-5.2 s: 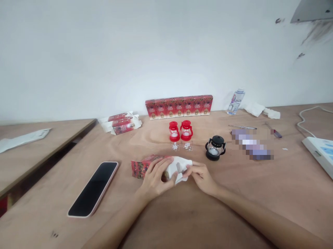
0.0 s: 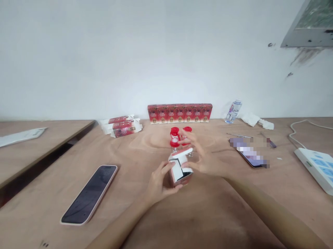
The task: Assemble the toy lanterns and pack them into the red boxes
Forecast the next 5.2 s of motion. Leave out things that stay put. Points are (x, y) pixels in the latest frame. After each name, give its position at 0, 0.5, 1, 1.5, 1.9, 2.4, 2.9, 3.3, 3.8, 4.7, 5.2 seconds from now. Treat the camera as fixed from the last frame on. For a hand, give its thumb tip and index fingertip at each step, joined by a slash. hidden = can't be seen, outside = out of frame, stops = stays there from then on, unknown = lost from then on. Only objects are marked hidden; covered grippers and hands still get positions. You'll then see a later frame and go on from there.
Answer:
red cardboard lantern box: (180, 170) (177, 170) (222, 130) (216, 112) stops
red toy lantern: (175, 136) (175, 136) (175, 136) (175, 136) (175, 136) (174, 119) (186, 150) (190, 157) (189, 158) (190, 159) (185, 156)
left hand: (179, 184)/(174, 163) (178, 180)/(163, 156) (183, 186)/(180, 166) (182, 187)/(180, 166) unknown
right hand: (180, 168)/(176, 139) (178, 173)/(167, 165) (221, 133)/(221, 117) (211, 114)/(218, 105) (200, 113)/(201, 106) (179, 122)/(181, 117) (187, 155)/(186, 151) (182, 167)/(185, 155) (183, 166)/(186, 155) (183, 166)/(187, 153) (189, 168)/(187, 151)

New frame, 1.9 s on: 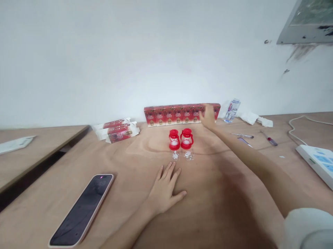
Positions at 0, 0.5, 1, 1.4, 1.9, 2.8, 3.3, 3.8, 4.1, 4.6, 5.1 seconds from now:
red toy lantern: (174, 140) (173, 123) (188, 155) (193, 162) (191, 163) (193, 164) (187, 161) (189, 162) (189, 162) (188, 164) (194, 158)
right hand: (199, 114)/(200, 106) (179, 125)/(181, 119) (189, 160)/(187, 155) (184, 172)/(187, 159) (185, 171)/(188, 159) (184, 172)/(188, 157) (192, 174)/(188, 155) (192, 158)/(187, 157) (193, 158)/(187, 156) (193, 159)/(187, 156) (196, 155)/(194, 155)

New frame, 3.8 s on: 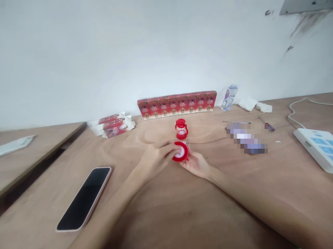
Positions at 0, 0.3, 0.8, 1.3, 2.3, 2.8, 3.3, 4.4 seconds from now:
left hand: (176, 150)/(181, 151) (177, 152)/(180, 153) (173, 144)/(174, 146) (169, 146)/(172, 146) (172, 135)/(171, 136) (178, 142)/(180, 142) (171, 145)/(173, 145) (181, 144)/(181, 146)
right hand: (185, 148)/(180, 148) (185, 148)/(180, 146) (185, 149)/(180, 146) (190, 145)/(187, 145) (187, 145)/(185, 143) (187, 145)/(185, 143) (189, 145)/(188, 145) (188, 145)/(186, 144)

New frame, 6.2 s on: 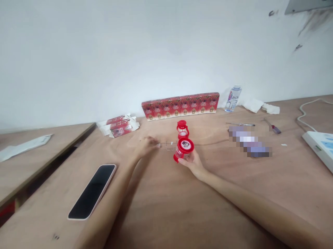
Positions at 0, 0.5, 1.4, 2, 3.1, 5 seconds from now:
red toy lantern: (184, 149) (182, 150) (179, 156) (177, 158) (178, 159) (186, 151)
small white battery cover: (159, 145) (161, 139) (179, 159) (176, 159) (177, 159) hidden
left hand: (160, 144)/(159, 142) (161, 143)/(162, 143) (178, 164)/(178, 164) (169, 163)/(176, 163) (175, 160)/(175, 156) (164, 192)/(176, 185)
right hand: (178, 160)/(181, 146) (176, 162)/(181, 146) (174, 169)/(177, 147) (173, 171)/(176, 147) (174, 173)/(176, 148) (179, 158)/(187, 145)

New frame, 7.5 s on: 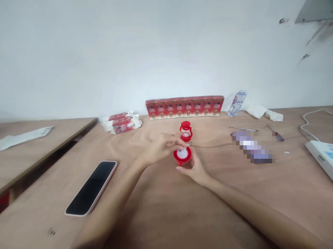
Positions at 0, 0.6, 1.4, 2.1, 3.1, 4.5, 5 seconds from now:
left hand: (182, 145)/(185, 147) (184, 149)/(185, 151) (186, 149)/(186, 152) (183, 149)/(186, 154) (184, 155)/(184, 156) (157, 141)/(158, 147) (159, 148)/(162, 154)

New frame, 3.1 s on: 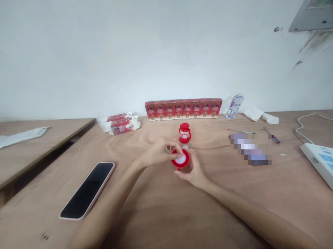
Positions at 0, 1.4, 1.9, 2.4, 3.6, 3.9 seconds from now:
thin wire lantern handle: hidden (159, 150) (161, 156) (162, 156) (163, 160) (162, 160)
left hand: (182, 156)/(183, 157) (156, 143)/(157, 148) (158, 149)/(160, 155) (159, 150)/(161, 156) (162, 155)/(161, 160) (160, 153)/(160, 158)

